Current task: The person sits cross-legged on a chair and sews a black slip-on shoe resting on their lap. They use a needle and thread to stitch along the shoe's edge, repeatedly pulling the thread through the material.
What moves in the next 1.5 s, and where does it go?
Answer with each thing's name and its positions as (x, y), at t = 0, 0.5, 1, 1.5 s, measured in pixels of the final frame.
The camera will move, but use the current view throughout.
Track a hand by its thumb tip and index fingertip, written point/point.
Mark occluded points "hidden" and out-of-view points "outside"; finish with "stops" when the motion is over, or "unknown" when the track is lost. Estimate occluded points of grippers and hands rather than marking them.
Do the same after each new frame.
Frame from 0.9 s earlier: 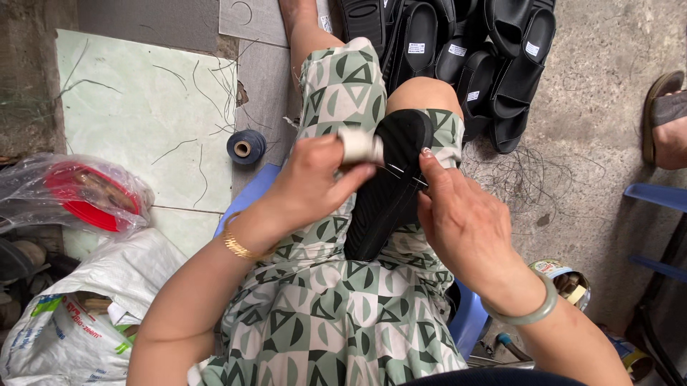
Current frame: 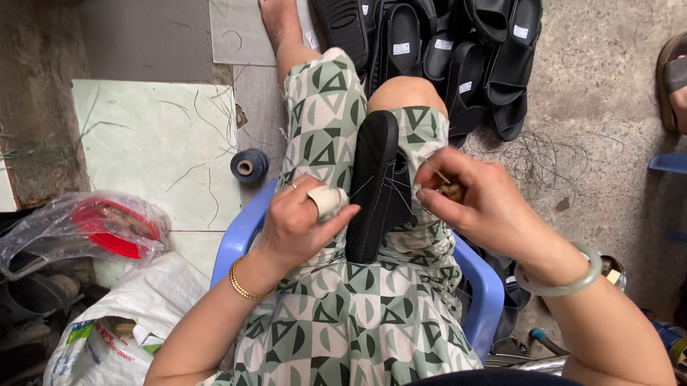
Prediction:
wooden-handled sewing awl: (450, 189) (460, 197) (519, 166) hidden
thin sewing thread: (393, 187) (388, 173) (396, 176) (386, 173)
left hand: (358, 211)/(323, 212) (349, 70)/(353, 67) (247, 27)/(252, 57) (381, 198)/(374, 103)
right hand: (423, 201)/(424, 190) (475, 183)/(472, 194) (503, 164)/(509, 149) (427, 206)/(402, 167)

